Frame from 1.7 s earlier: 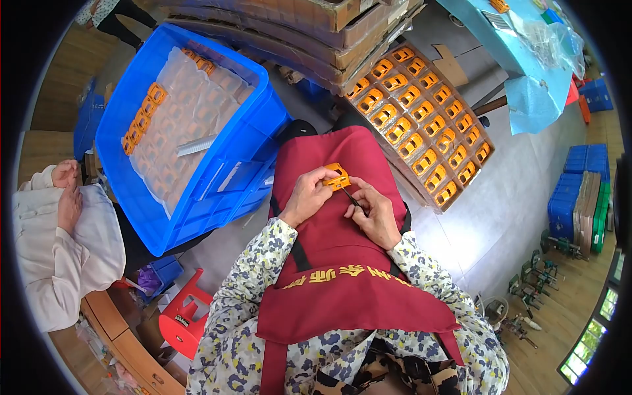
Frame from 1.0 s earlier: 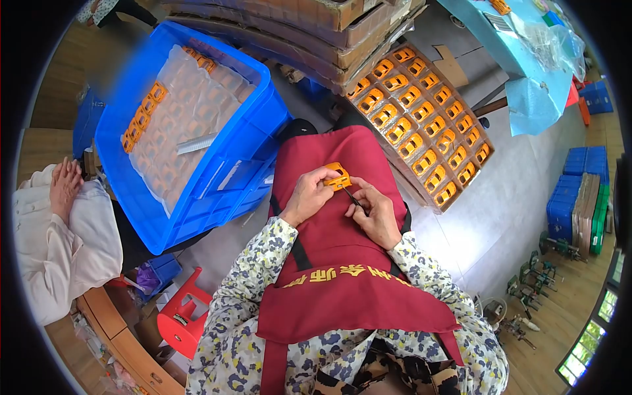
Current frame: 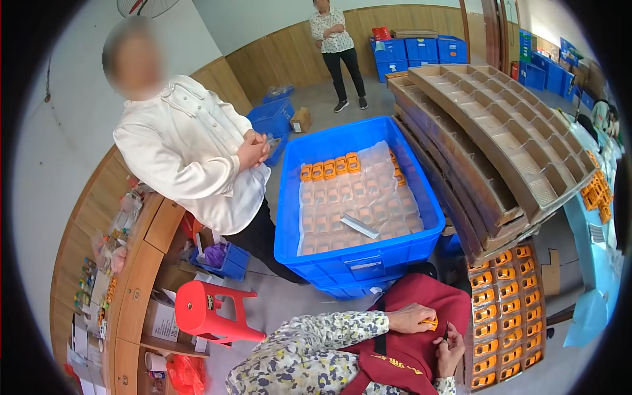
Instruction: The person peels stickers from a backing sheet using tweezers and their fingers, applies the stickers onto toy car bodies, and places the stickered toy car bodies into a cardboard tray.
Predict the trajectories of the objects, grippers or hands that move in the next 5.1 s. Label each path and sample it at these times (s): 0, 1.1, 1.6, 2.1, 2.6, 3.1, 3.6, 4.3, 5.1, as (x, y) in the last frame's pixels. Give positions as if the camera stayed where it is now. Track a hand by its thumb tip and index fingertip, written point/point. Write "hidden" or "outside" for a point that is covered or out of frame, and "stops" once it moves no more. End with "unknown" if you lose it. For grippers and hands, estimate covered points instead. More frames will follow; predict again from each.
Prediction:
orange toy car body: (430, 322) (491, 336) (504, 346) (504, 332) (499, 341) (496, 343) (495, 346) (489, 356) outside
black tweezers: (445, 338) (469, 347) (491, 363) (495, 353) hidden hidden hidden hidden hidden
cardboard tray with dividers: (499, 128) (499, 128) (499, 128) (499, 128) (514, 132) (514, 123) (510, 129) (529, 151) (575, 355)
left hand: (430, 327)/(426, 322) (452, 353)/(461, 350) (513, 369)/(519, 368) (566, 323)/(565, 312) (467, 113)/(461, 119) (473, 113)/(465, 117) (479, 120)/(471, 124) (486, 153)/(482, 153) (525, 379)/(537, 352)
right hand: (442, 342)/(447, 334) (463, 347)/(466, 350) (485, 360)/(485, 358) (490, 350)/(490, 347) (492, 346)/(497, 339) (491, 352)/(498, 345) (490, 356)/(497, 350) (486, 363)/(490, 356) outside

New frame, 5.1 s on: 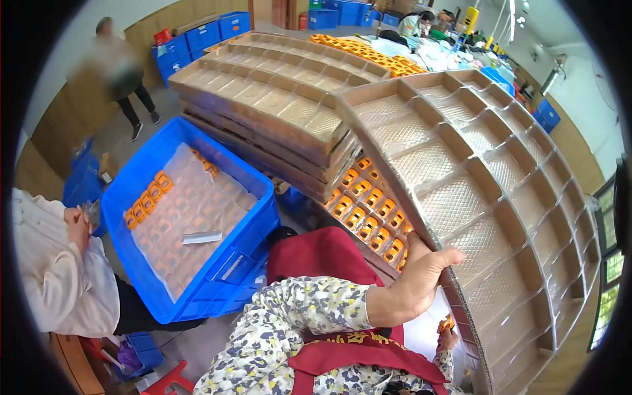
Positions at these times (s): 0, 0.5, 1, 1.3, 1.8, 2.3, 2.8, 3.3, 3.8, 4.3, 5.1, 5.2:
orange toy car body: (446, 324) (445, 334) (444, 342) (445, 328) (438, 297) (417, 253) (371, 164) (369, 158) stops
black tweezers: hidden hidden hidden hidden hidden hidden (378, 166) (372, 182) (364, 205) (351, 239) (342, 239) (342, 238)
cardboard tray with dividers: (489, 202) (458, 263) (405, 230) (392, 220) (386, 219) (388, 214) stops
left hand: (462, 254)/(450, 227) (436, 288)/(433, 278) (396, 249)/(385, 249) (382, 254)/(375, 242) (376, 253)/(373, 248) (383, 238)/(380, 239) (308, 241)/(309, 237) (307, 241)/(308, 235) (307, 244)/(306, 239) (298, 251)/(299, 249) (185, 231)/(190, 239) (190, 229)/(195, 238)
right hand: (446, 322)/(444, 326) (449, 341)/(444, 345) (444, 341)/(439, 345) (446, 330)/(441, 333) (437, 304)/(434, 304) (419, 258)/(418, 260) (372, 165)/(376, 169) (369, 156)/(373, 161) (371, 181)/(369, 184) (347, 235)/(342, 237) (340, 240)/(337, 242) (339, 239)/(337, 241)

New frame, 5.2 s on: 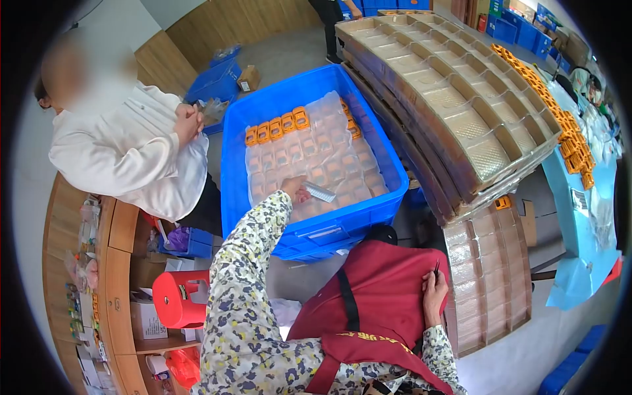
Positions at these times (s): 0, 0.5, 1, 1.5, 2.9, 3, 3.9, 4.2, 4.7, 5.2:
black tweezers: (436, 273) (440, 275) (444, 280) (428, 304) hidden hidden (430, 291) stops
sticker backing sheet: (318, 192) (302, 152) (383, 259) (401, 283) (423, 262) (424, 260) (419, 268) stops
left hand: (305, 176)/(306, 186) (305, 158)/(307, 162) (382, 260)/(386, 261) (401, 289)/(401, 290) unknown
right hand: (434, 272)/(430, 272) (436, 273)/(432, 275) (442, 277)/(437, 276) (414, 302)/(424, 299) (418, 288)/(424, 286) stops

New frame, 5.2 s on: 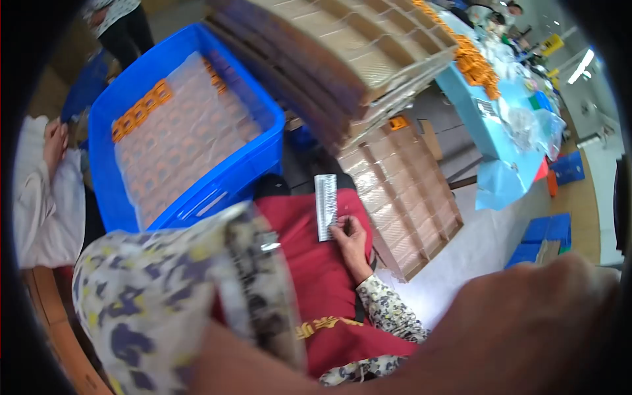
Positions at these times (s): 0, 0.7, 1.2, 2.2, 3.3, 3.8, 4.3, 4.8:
black tweezers: (348, 226) (349, 225) (346, 226) hidden (391, 192) (379, 198) (352, 212) (335, 219)
sticker backing sheet: (327, 207) (326, 207) (325, 207) hidden (374, 170) (360, 177) (313, 187) (291, 212)
left hand: (501, 355)/(506, 331) (527, 344)/(536, 314) (489, 332)/(502, 314) (371, 312)/(376, 296) (152, 159)/(162, 154) (168, 163)/(176, 161) (259, 197)/(264, 184) (292, 204)/(296, 192)
right hand: (330, 227)/(337, 220) (333, 225)/(340, 219) (327, 229)/(333, 223) (334, 227)/(339, 218) (375, 194)/(382, 191) (364, 203)/(371, 199) (335, 216)/(345, 203) (319, 231)/(324, 218)

